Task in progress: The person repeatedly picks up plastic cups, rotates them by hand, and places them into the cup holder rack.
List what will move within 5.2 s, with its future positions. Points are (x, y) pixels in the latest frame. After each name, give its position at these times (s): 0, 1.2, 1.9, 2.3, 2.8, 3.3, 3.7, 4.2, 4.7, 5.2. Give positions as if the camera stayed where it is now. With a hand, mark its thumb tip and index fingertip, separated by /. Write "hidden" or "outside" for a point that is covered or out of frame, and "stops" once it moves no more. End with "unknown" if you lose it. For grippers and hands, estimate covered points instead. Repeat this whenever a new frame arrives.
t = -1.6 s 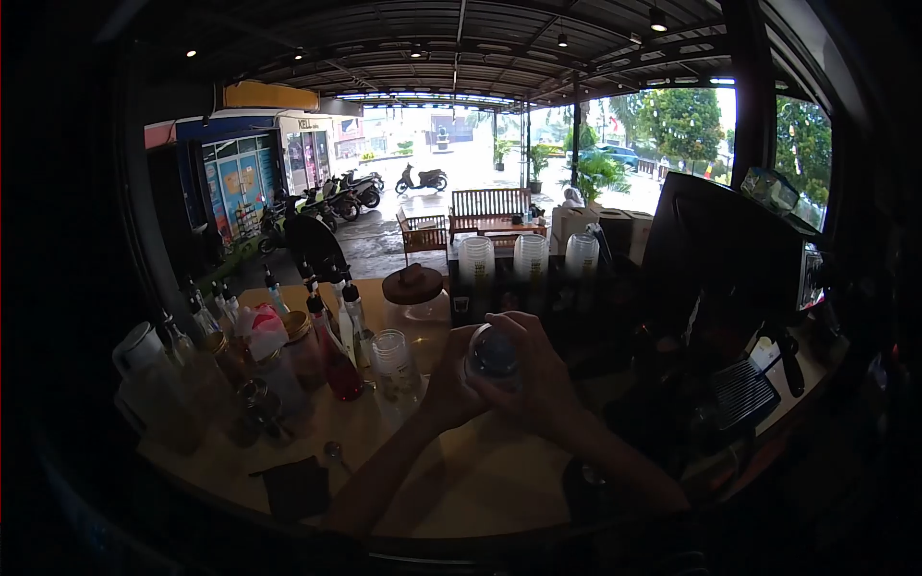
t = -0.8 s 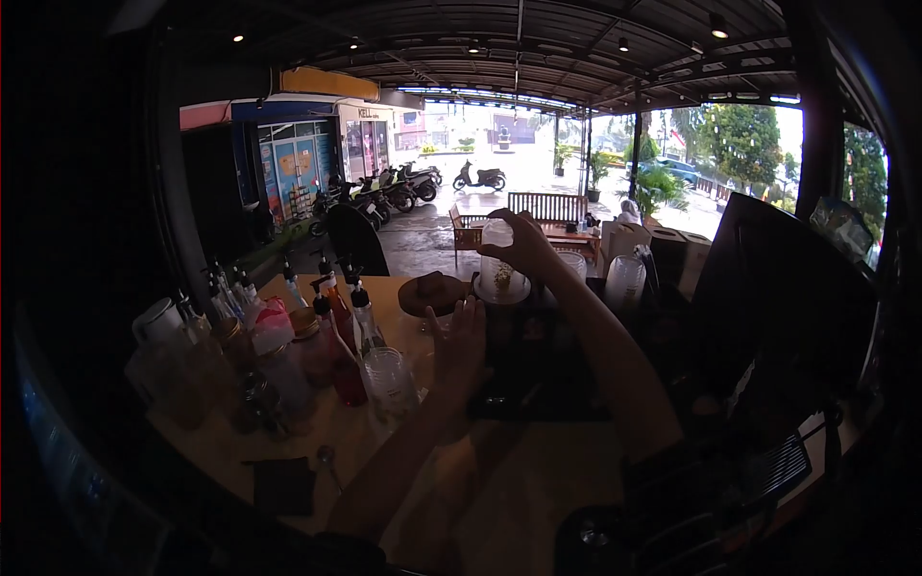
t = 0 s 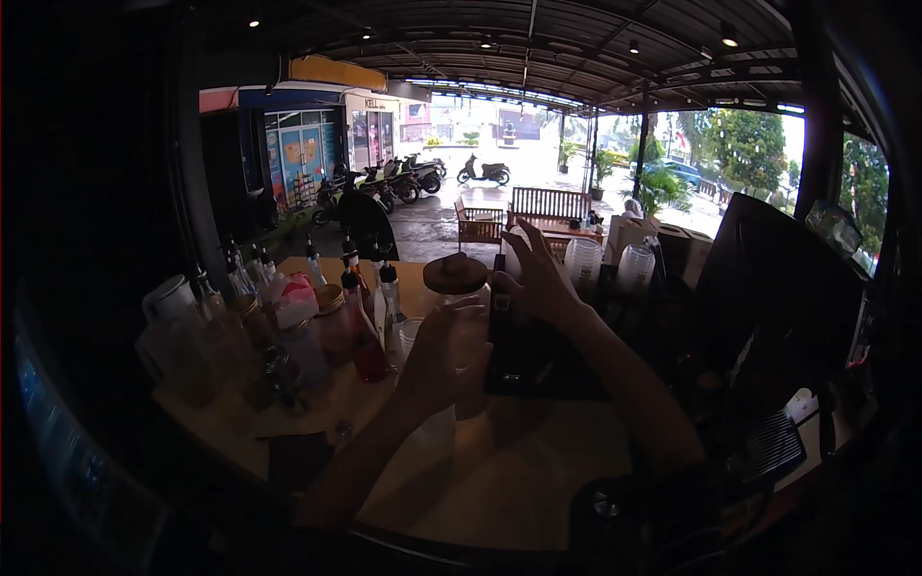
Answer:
clear plastic cup with yellow logo: hidden (429, 350) (429, 353) (428, 354) (415, 311) (420, 388) (502, 414) (522, 445) (526, 448) (521, 426)
stack of clear plastic cups: (428, 413) (411, 382) (414, 387) (417, 380) (425, 409) (424, 399) (424, 391) stops
left hand: (487, 351)/(477, 305) (433, 413)/(413, 365) (431, 415)/(412, 366) (433, 412)/(416, 367) (434, 410)/(415, 370) (417, 412)/(404, 336) (471, 411)/(475, 387) (495, 446)/(499, 411) (497, 442)/(504, 410) (531, 440)/(527, 413)
right hand: (500, 274)/(512, 229) (391, 394)/(426, 354) (396, 402)/(435, 357) (397, 396)/(432, 352) (397, 361)/(426, 309) (461, 429)/(465, 352) (541, 454)/(538, 432) (566, 460)/(555, 446) (569, 466)/(555, 452) (549, 468)/(540, 453)

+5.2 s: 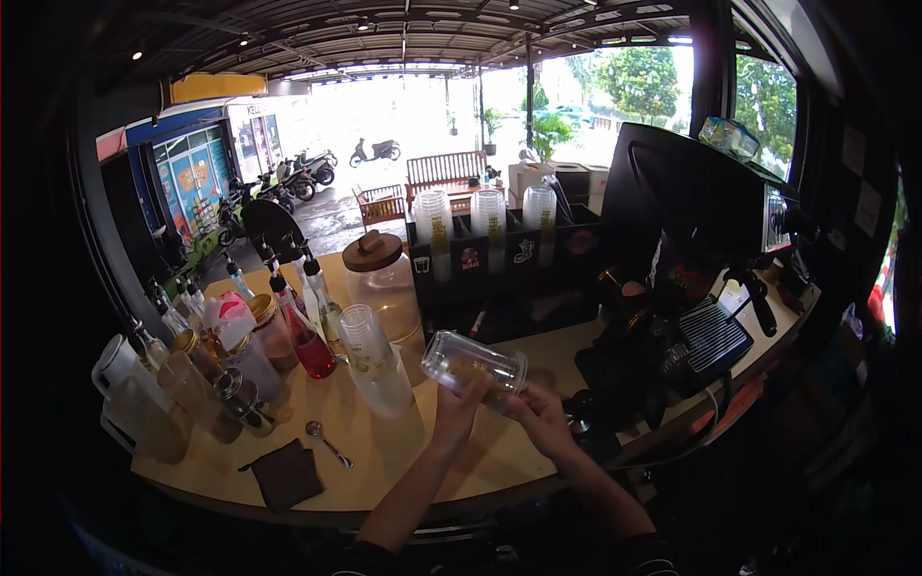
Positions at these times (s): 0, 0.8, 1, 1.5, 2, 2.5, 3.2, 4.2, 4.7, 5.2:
clear plastic cup with yellow logo: (473, 367) (510, 191) (498, 181) (489, 204) stops
clear plastic cup with yellow logo: (364, 336) (364, 336) (364, 336) (364, 336) (364, 336) (364, 336) (364, 336) (368, 329) (357, 359) (441, 378)
stack of clear plastic cups: (379, 372) (379, 372) (379, 372) (379, 372) (379, 372) (379, 372) (379, 372) (378, 393) (376, 369) (376, 369)
left hand: (486, 377)/(474, 355) (495, 276)/(454, 236) (498, 280)/(470, 235) (501, 293)/(474, 236) (498, 291)/(473, 236) (500, 287)/(471, 233) (353, 399)/(319, 366) (392, 404)/(357, 347) (315, 413)/(261, 327) (427, 394)/(408, 355)
right hand: (510, 396)/(497, 386) (506, 178)/(531, 149) (481, 169)/(497, 139) (465, 191)/(476, 168) (466, 216)/(470, 186) (466, 202)/(482, 166) (382, 381)/(391, 329) (356, 379)/(380, 323) (382, 405)/(369, 332) (485, 373)/(469, 366)

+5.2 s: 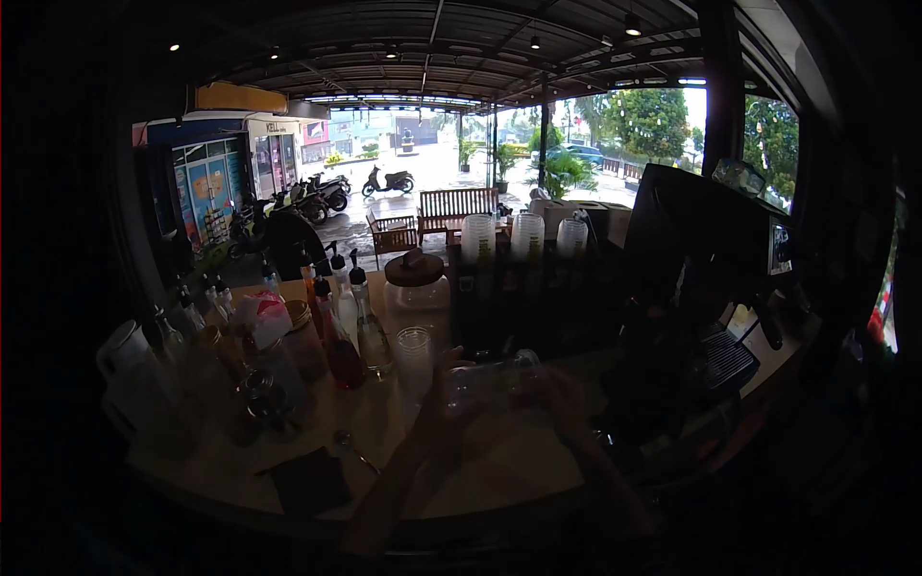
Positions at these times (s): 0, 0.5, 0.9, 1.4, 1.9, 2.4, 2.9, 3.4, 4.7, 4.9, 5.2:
clear plastic cup with yellow logo: (493, 384) (510, 375) (498, 366) (504, 378) (510, 380) (502, 356) (584, 237) (571, 218) (573, 228) stops
left hand: (484, 397)/(464, 360) (504, 396)/(488, 361) (495, 396)/(472, 352) unknown
right hand: (538, 378)/(521, 373) (557, 356)/(540, 357) (549, 366)/(533, 357) (551, 375)/(535, 364) (555, 380)/(538, 370) (552, 391)/(548, 364) (581, 239)/(608, 203) (562, 212)/(575, 179) (549, 234)/(566, 201) (524, 275)/(532, 231) (458, 380)/(457, 327)

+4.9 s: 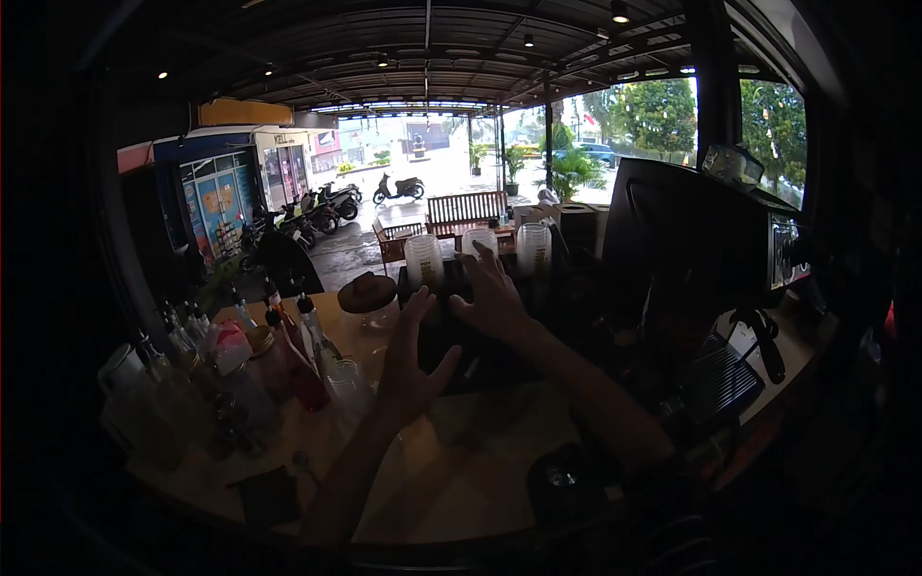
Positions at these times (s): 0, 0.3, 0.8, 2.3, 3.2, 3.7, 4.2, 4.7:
clear plastic cup with yellow logo: (350, 387) (350, 387) (360, 389) (284, 446) (308, 450) (315, 423) (448, 307) (421, 233)
left hand: (459, 351)/(429, 294) (348, 406)/(319, 360) (366, 454)/(338, 392) (276, 480)/(251, 430) (285, 457)/(283, 429) (316, 447)/(297, 402) (430, 359)/(400, 286) (419, 335)/(403, 286)
right hand: (455, 303)/(463, 253) (382, 415)/(382, 361) (349, 444)/(356, 397) (305, 454)/(301, 440) (329, 467)/(322, 453) (362, 462)/(373, 421) (434, 326)/(457, 266) (404, 225)/(416, 182)

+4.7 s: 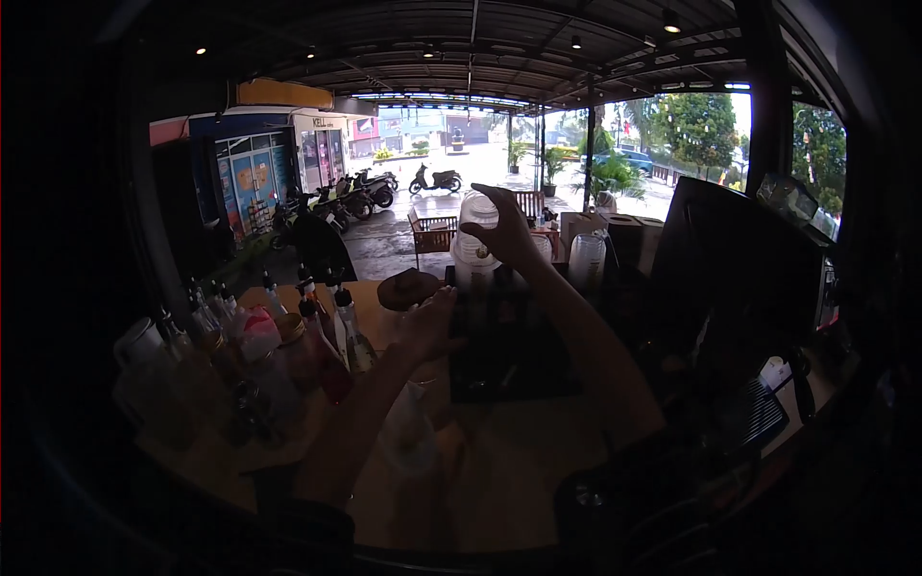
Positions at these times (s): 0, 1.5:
clear plastic cup with yellow logo: (477, 235) (459, 264)
stack of clear plastic cups: (408, 431) (393, 415)
left hand: (463, 341)/(451, 288) (420, 458)/(374, 397)
right hand: (461, 226)/(477, 182) (392, 432)/(420, 366)

